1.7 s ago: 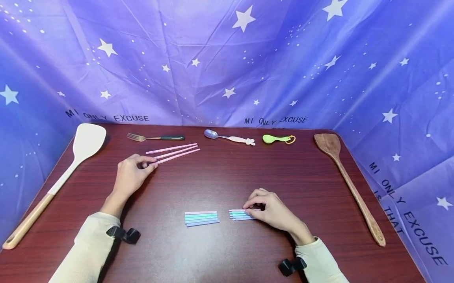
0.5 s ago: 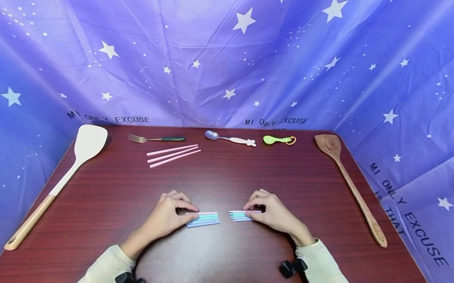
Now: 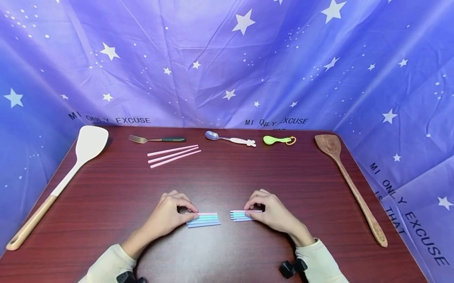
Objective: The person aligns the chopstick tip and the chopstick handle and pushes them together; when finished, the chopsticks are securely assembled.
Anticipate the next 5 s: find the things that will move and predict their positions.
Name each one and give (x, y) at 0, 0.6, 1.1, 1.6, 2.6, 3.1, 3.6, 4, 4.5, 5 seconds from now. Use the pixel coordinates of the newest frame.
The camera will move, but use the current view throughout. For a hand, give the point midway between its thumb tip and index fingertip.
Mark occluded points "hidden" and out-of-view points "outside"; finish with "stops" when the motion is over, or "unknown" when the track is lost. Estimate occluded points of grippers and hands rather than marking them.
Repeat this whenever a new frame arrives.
pink chopstick handle: (202, 214) (202, 211) (204, 204) (207, 191) (210, 194) stops
pink chopstick tip: (245, 211) (246, 210) (247, 205) (244, 194) stops
left hand: (201, 217) (201, 214) (203, 206) (206, 193) (208, 197) stops
right hand: (248, 214) (248, 212) (248, 208) (246, 196) (244, 196) stops

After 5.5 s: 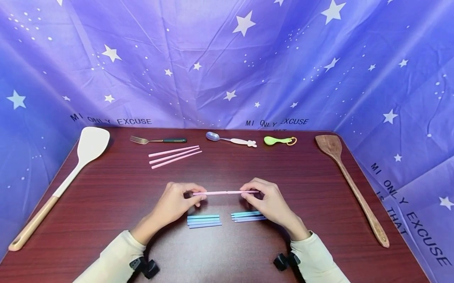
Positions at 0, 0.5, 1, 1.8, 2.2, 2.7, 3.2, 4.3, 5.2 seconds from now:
pink chopstick handle: (209, 193) (209, 193) (210, 193) (211, 192) (190, 188) (171, 171) (169, 166) stops
pink chopstick tip: (243, 192) (242, 192) (241, 192) (243, 191) (222, 186) (196, 164) (193, 158) stops
left hand: (209, 196) (209, 196) (209, 196) (205, 194) (183, 191) (164, 174) (162, 170) (198, 204) (204, 220)
right hand: (244, 195) (244, 194) (242, 195) (245, 193) (252, 195) (252, 209) (251, 214) stops

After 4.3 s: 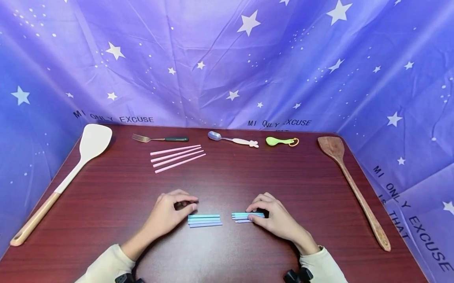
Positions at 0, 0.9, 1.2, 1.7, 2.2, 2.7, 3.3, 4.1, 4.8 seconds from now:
teal chopstick handle: (204, 215) (203, 217) (203, 216) (202, 213) (205, 189) stops
teal chopstick tip: (248, 214) (248, 213) (249, 213) (250, 209) (251, 192) (244, 185) (241, 188) stops
left hand: (199, 204) (205, 219) (205, 219) (203, 214) (206, 191) (208, 187) (209, 189) (211, 192) (211, 192)
right hand: (250, 217) (251, 217) (251, 216) (252, 211) (253, 194) (246, 189) (244, 190) stops

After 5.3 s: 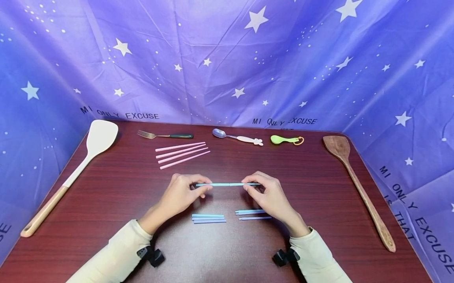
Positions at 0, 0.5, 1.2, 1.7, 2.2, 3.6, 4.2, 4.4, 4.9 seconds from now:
teal chopstick handle: (212, 185) (212, 184) (212, 185) (214, 184) (186, 174) (179, 168) stops
teal chopstick tip: (244, 184) (244, 184) (243, 185) (246, 184) (215, 169) (203, 161) stops
left hand: (215, 187) (215, 187) (215, 188) (208, 187) (180, 177) (172, 171) (207, 213) (208, 217) (209, 219)
right hand: (246, 186) (246, 186) (245, 188) (248, 187) (257, 189) (255, 211) stops

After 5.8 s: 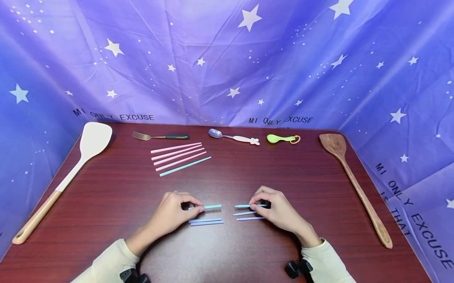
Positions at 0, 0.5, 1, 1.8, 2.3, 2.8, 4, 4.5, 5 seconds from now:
teal chopstick handle: (205, 207) (208, 195) (209, 196) (209, 198) (211, 198) (211, 198) (210, 193) stops
teal chopstick tip: (250, 206) (248, 196) (244, 196) (242, 197) (242, 198) (243, 197) (243, 192) stops
left hand: (206, 209) (209, 197) (209, 197) (211, 199) (211, 200) (212, 201) (209, 196) stops
right hand: (253, 208) (250, 198) (247, 198) (245, 199) (244, 200) (245, 199) (248, 195) stops

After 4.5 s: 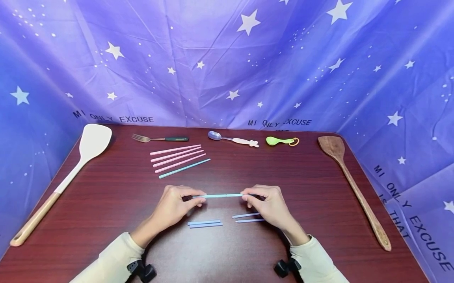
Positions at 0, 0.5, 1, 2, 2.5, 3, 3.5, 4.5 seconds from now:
teal chopstick handle: (209, 196) (209, 195) (208, 192) (173, 177) stops
teal chopstick tip: (241, 194) (241, 194) (240, 193) (199, 168) stops
left hand: (208, 199) (209, 198) (196, 193) (166, 180) (167, 181) (175, 184) (206, 222) (209, 221)
right hand: (245, 198) (244, 197) (247, 195) (253, 215) (252, 217) (252, 216) stops

